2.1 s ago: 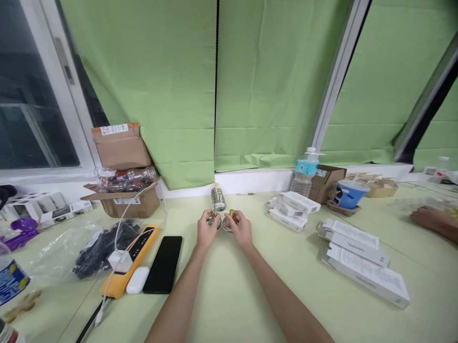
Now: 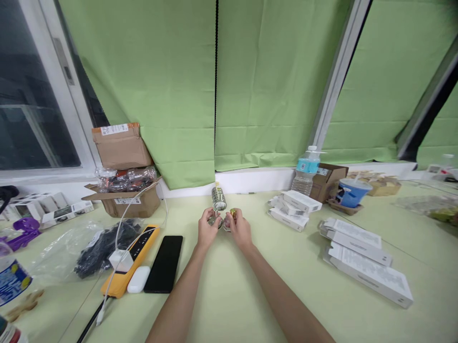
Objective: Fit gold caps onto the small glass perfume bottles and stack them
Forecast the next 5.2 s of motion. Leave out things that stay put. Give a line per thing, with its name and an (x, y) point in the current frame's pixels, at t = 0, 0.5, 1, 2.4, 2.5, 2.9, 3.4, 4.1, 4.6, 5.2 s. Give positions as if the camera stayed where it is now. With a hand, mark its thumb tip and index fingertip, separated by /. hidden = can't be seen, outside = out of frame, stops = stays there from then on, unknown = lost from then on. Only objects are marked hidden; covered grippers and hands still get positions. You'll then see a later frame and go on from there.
small silver spray top: (212, 219) (211, 219) (211, 219) (211, 217) (211, 217) (211, 217) (211, 218) (211, 218) (211, 217) (202, 216)
left hand: (221, 219)/(216, 210) (220, 217)/(217, 210) (220, 217)/(217, 212) (218, 214)/(217, 214) (218, 214)/(217, 214) (219, 215)/(217, 211) (219, 216)/(217, 211) (218, 215)/(217, 212) (217, 215)/(217, 213) (208, 210)/(207, 210)

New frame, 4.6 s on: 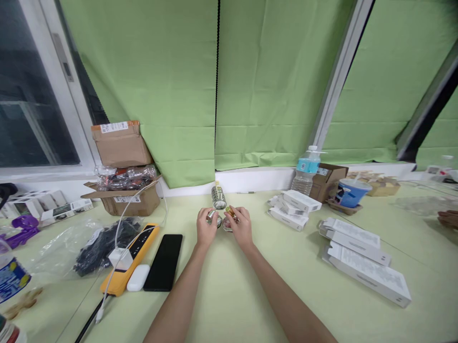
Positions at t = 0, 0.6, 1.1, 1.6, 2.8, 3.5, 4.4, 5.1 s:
small silver spray top: (210, 216) (201, 215) (196, 217) (197, 216) (197, 215) hidden hidden hidden
left hand: (217, 214)/(217, 212) (208, 209)/(207, 209) (196, 211)/(196, 214) (196, 209)/(198, 214) (201, 209)/(202, 210) (232, 221)/(232, 217) (231, 222)/(226, 221) (232, 222)/(226, 219)
right hand: (228, 215)/(229, 207) (228, 214)/(228, 211) (229, 214)/(228, 214) (228, 214)/(229, 214) (228, 214)/(229, 215) (232, 216)/(229, 208) (231, 212)/(228, 220) (231, 211)/(230, 213)

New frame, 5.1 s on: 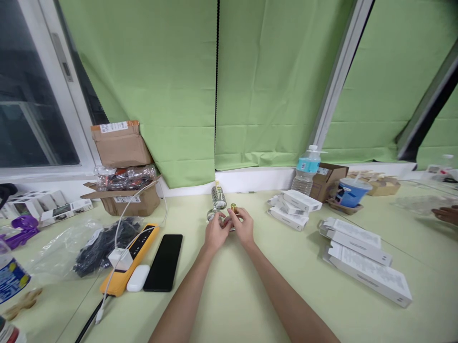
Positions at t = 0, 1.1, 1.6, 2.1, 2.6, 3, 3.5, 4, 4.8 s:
small clear glass perfume bottle: (212, 215) (212, 215) (212, 215) (212, 215) (212, 215) (212, 215) (217, 214) stops
gold cap: (234, 208) (225, 213) (224, 214) (224, 217) (222, 217) (221, 218) (218, 219) (214, 219) (211, 216)
left hand: (232, 222)/(226, 219) (223, 213)/(226, 217) (227, 216)/(227, 217) (229, 219)/(227, 219) (228, 218)/(228, 219) (228, 218)/(229, 216) (219, 214)/(221, 216) (214, 210)/(218, 219) (207, 208)/(213, 216)
right hand: (231, 211)/(230, 213) (230, 220)/(219, 215) (231, 218)/(226, 205) (232, 212)/(230, 216) (229, 215)/(227, 207) (227, 216)/(225, 208) (231, 220)/(231, 205) (223, 220)/(228, 206) (222, 221)/(225, 212)

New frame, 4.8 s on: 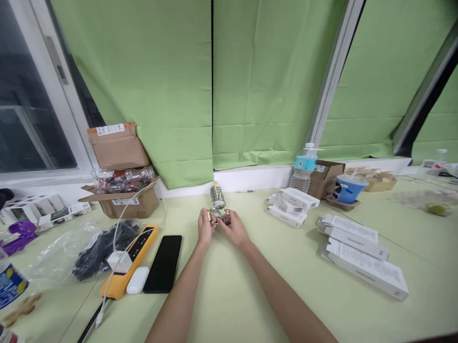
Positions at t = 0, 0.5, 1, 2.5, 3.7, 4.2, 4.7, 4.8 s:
gold cap: (210, 216) (205, 215) (201, 216) (195, 219) (199, 217) stops
left hand: (206, 208)/(212, 216) (211, 209)/(213, 213) (198, 207)/(203, 217) (198, 209)/(200, 220) (207, 213)/(210, 213) (208, 215)/(211, 217) unknown

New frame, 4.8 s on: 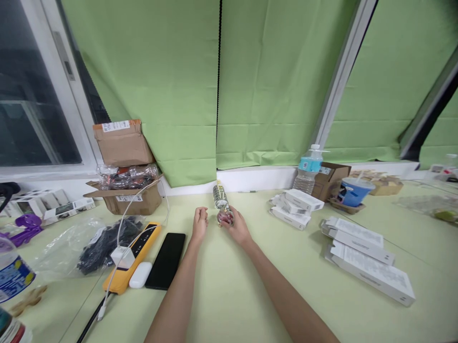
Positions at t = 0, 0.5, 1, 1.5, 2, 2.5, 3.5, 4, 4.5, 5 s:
gold cap: (206, 214) (208, 213) (212, 220) (207, 216) (209, 203) (201, 200) (202, 200) (199, 201) (200, 202) (205, 204)
left hand: (206, 209)/(207, 211) (215, 214)/(211, 213) (222, 222)/(219, 223) (216, 214)/(214, 220) (216, 219)/(208, 204) (212, 218)/(200, 201) (212, 221)/(202, 202) (207, 219)/(198, 203) (210, 220)/(200, 203) (212, 224)/(205, 204)

